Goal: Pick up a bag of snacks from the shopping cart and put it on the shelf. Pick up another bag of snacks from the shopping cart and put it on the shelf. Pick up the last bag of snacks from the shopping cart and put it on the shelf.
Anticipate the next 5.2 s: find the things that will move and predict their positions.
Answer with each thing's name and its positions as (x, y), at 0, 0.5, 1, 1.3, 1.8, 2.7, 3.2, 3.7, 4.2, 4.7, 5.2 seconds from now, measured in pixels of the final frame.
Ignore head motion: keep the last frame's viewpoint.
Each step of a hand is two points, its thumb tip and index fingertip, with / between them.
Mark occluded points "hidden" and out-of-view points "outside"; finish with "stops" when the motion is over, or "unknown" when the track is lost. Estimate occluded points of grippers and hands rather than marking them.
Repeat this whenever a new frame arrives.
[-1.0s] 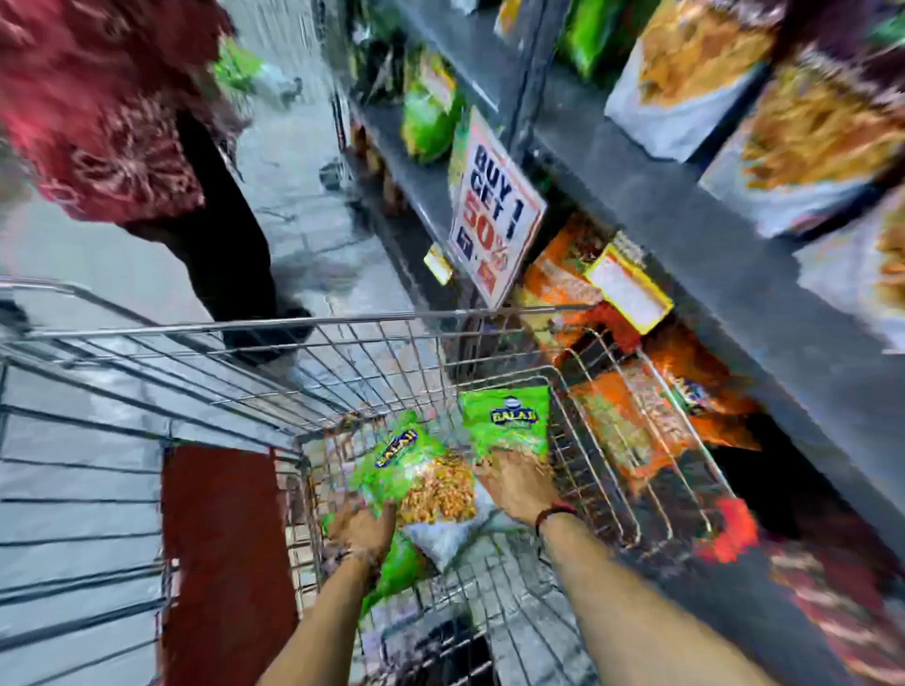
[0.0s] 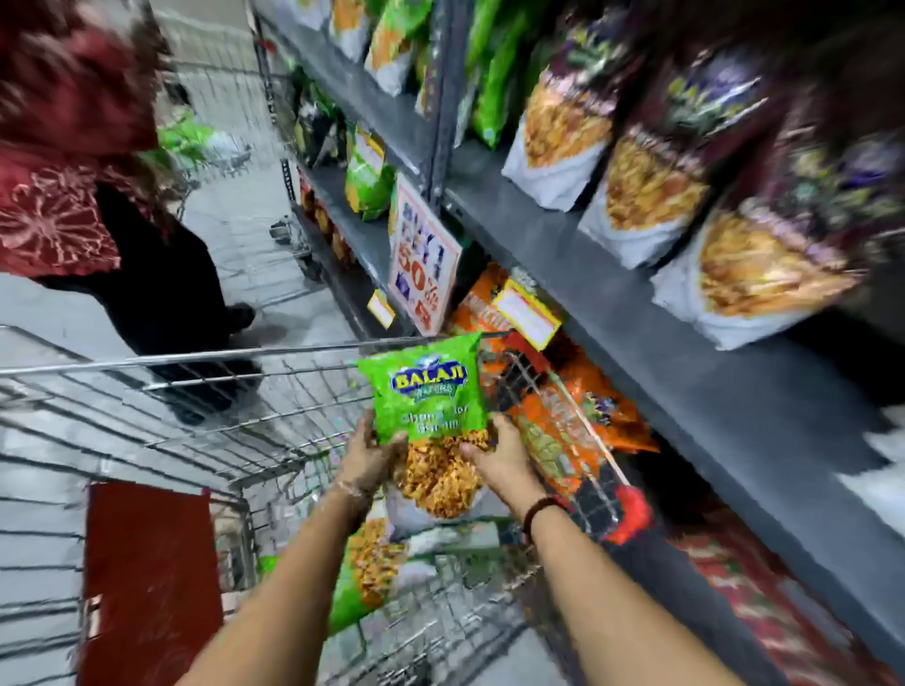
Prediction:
green Balaji snack bag: (431, 431) (898, 407) outside outside stops
green Balaji snack bag: (460, 536) (460, 536) (460, 536) (460, 536) (446, 476) (670, 468) outside outside hidden hidden hidden
green Balaji snack bag: (361, 569) (361, 569) (361, 569) (361, 569) (361, 569) (361, 569) (361, 569) (361, 569) (361, 569) (330, 572) (380, 556)
left hand: (400, 443)/(387, 417) (892, 417)/(885, 344) (836, 440)/(840, 372) (491, 406)/(478, 387) (431, 497)/(398, 477) (584, 460)/(567, 394) outside outside (317, 481)/(294, 463) (334, 620)/(298, 579) (316, 538)/(293, 509)
right hand: (461, 452)/(478, 421) outside outside (603, 445)/(605, 412) (481, 491)/(479, 492) (662, 478)/(681, 437) outside outside (438, 462)/(455, 422) (370, 574)/(354, 544) (393, 572)/(412, 571)

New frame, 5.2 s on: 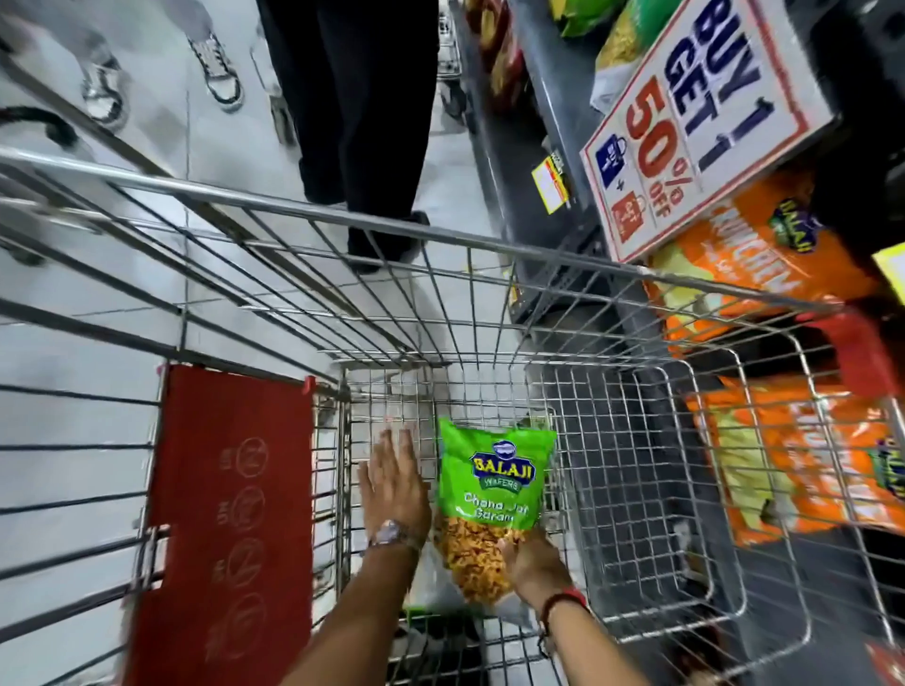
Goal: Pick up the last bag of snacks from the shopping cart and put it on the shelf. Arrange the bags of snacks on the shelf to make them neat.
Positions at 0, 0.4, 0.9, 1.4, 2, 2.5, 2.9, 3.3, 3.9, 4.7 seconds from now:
green Balaji snack bag: (488, 512) (484, 511) (805, 616) hidden hidden hidden hidden hidden hidden hidden
left hand: (418, 466)/(397, 423) (458, 502)/(438, 475) (712, 573)/(658, 476) unknown
right hand: (501, 538)/(519, 537) (506, 504)/(518, 488) (812, 615)/(834, 563) unknown

